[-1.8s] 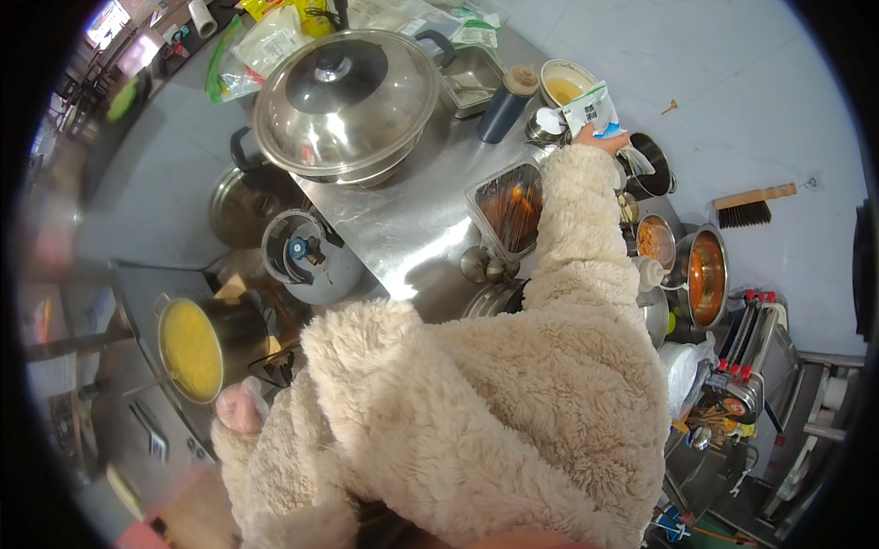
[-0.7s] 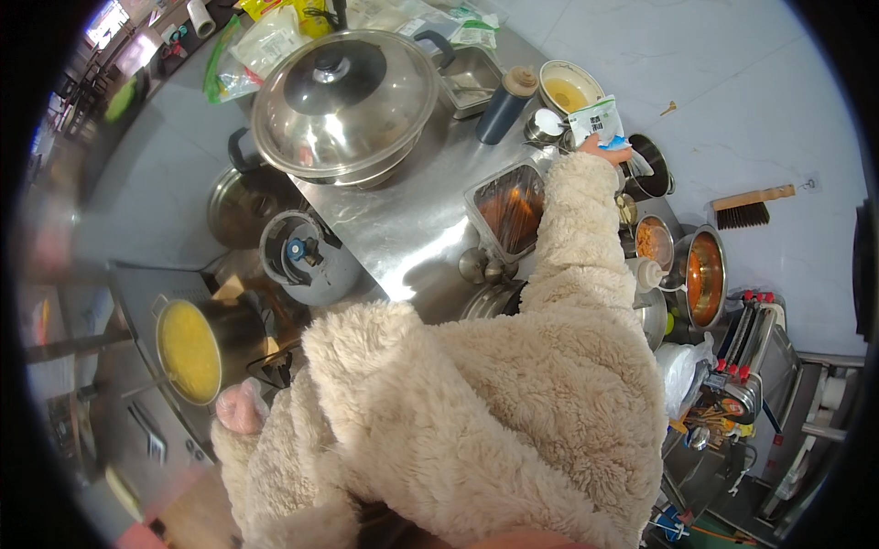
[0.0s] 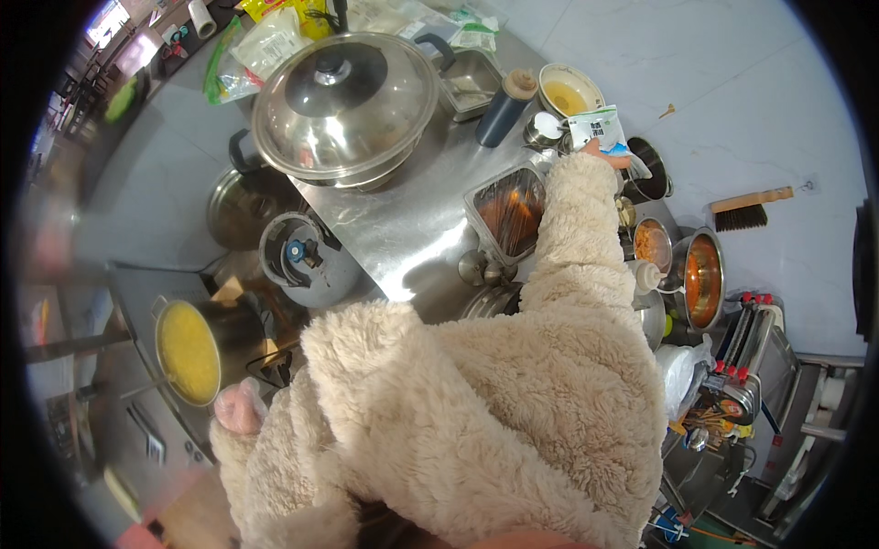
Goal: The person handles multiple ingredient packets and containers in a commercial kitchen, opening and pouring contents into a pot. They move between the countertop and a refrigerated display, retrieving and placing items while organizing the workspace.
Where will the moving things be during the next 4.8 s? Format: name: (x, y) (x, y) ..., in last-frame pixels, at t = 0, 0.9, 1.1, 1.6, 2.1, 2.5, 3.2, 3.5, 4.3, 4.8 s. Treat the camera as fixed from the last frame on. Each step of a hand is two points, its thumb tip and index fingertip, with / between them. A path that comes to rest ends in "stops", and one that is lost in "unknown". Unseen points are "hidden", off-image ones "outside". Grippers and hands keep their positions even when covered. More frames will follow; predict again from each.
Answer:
small white salt packet: (597, 130) (591, 120) (590, 119) (595, 127) (615, 120) (669, 135) (591, 422) (522, 398) (566, 460) (638, 440)
left hand: (243, 384)/(254, 411) (244, 374)/(252, 405) (244, 371)/(252, 402) (240, 369)/(245, 399) (230, 380)/(239, 406) (224, 394)/(231, 418) (283, 391)/(275, 408) (410, 457)/(433, 439) (565, 487)/(567, 484) (558, 487)/(554, 485)
right hand: (595, 141)/(627, 154) (590, 130)/(623, 137) (588, 130)/(621, 136) (595, 134)/(624, 150) (622, 132)/(618, 134) (684, 165)/(669, 138) (607, 437)/(597, 407) (545, 427)/(529, 396) (558, 470)/(581, 446) (636, 452)/(636, 451)

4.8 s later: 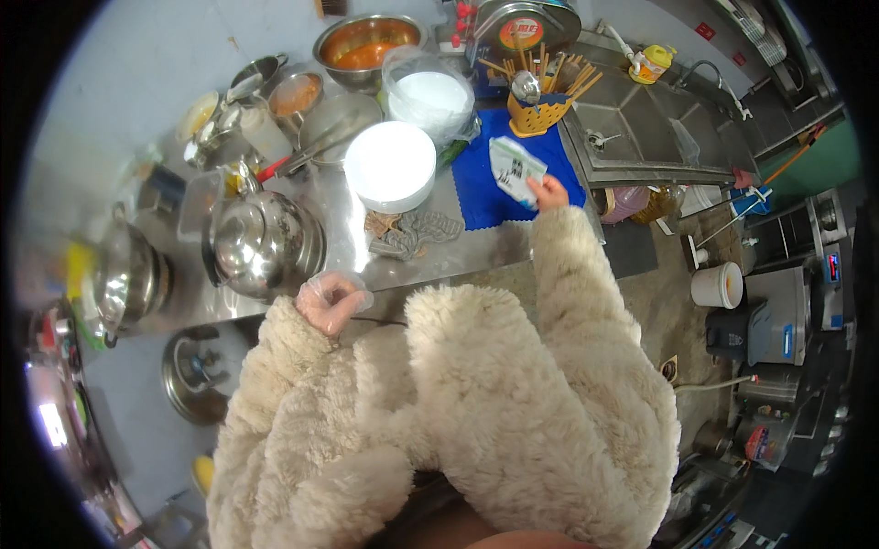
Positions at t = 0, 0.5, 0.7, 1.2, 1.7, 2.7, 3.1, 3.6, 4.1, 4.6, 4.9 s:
small white salt packet: (516, 172) (504, 115) (511, 122) (497, 124) stops
green and red MSG bag: (91, 324) (91, 324) (91, 324) (91, 324) (91, 324) (87, 327) (89, 348) (61, 341) (117, 209) (190, 136) (204, 91)
left hand: (363, 299)/(357, 302) (311, 343)/(311, 348) (297, 355)/(295, 360) (216, 359)/(221, 369) (123, 372)/(132, 378) (78, 328)/(80, 326) (72, 361)/(74, 365) unknown
right hand: (526, 180)/(527, 179) (512, 123)/(515, 124) (517, 140)/(523, 139) (528, 170)/(523, 162) (241, 290)/(243, 296) (214, 283)/(222, 293) (184, 286)/(190, 296) (147, 309)/(150, 321) (170, 231)/(161, 214) (206, 157)/(214, 140) (205, 116)/(228, 89)

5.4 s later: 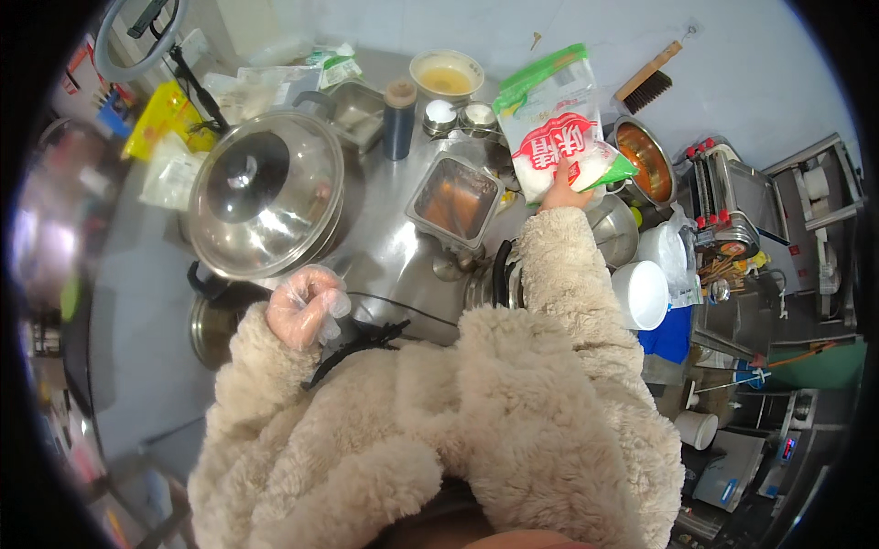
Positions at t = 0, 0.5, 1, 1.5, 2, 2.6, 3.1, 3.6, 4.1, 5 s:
green and red MSG bag: (556, 129) (539, 119) (533, 115) (528, 108) (526, 102) (531, 100) (527, 99) stops
right hand: (562, 158)/(586, 159) (548, 148)/(571, 143) (544, 143)/(564, 138) (541, 135)/(561, 130) (543, 129)/(562, 123) (546, 126)/(565, 121) (544, 124)/(563, 120) (543, 120)/(561, 117) stops

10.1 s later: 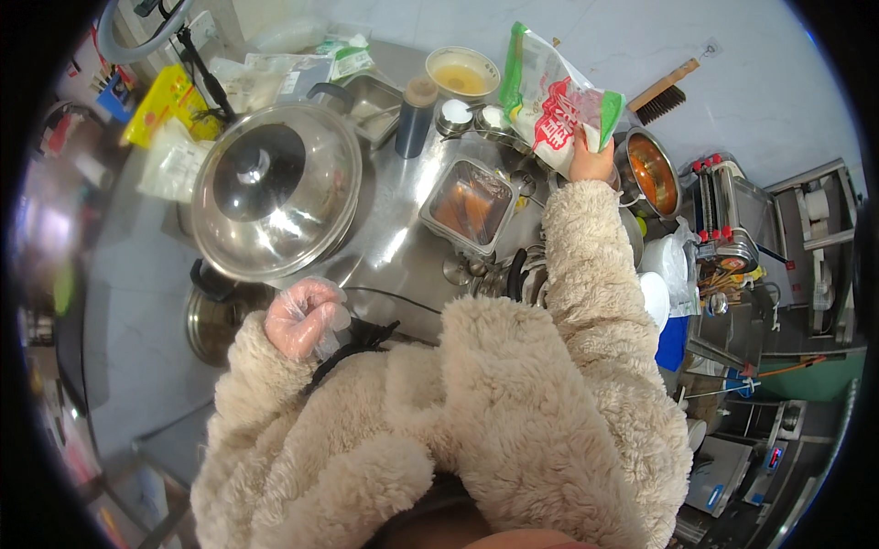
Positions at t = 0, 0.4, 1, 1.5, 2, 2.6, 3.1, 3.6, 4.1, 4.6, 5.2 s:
green and red MSG bag: (558, 102) (556, 100) (562, 108) (556, 106) (560, 106) (573, 111) (616, 112) (636, 109) (436, 128) (217, 324) (134, 299)
left hand: (328, 310)/(336, 300) (330, 308)/(336, 298) (332, 310)/(338, 302) (330, 323)/(336, 312) (332, 327)/(337, 317) (338, 337)/(342, 324) (360, 347)/(363, 336) (404, 377)/(403, 362) (382, 405)/(330, 345) (202, 406)/(190, 375) (111, 317)/(118, 321)
right hand: (575, 127)/(591, 125) (574, 125)/(588, 124) (577, 135)/(593, 134) (575, 132)/(590, 131) (577, 134)/(595, 134) (587, 140)/(601, 140) (623, 148)/(610, 131) (613, 157)/(598, 136) (483, 226)/(436, 210) (304, 338)/(286, 320) (288, 340)/(285, 325)

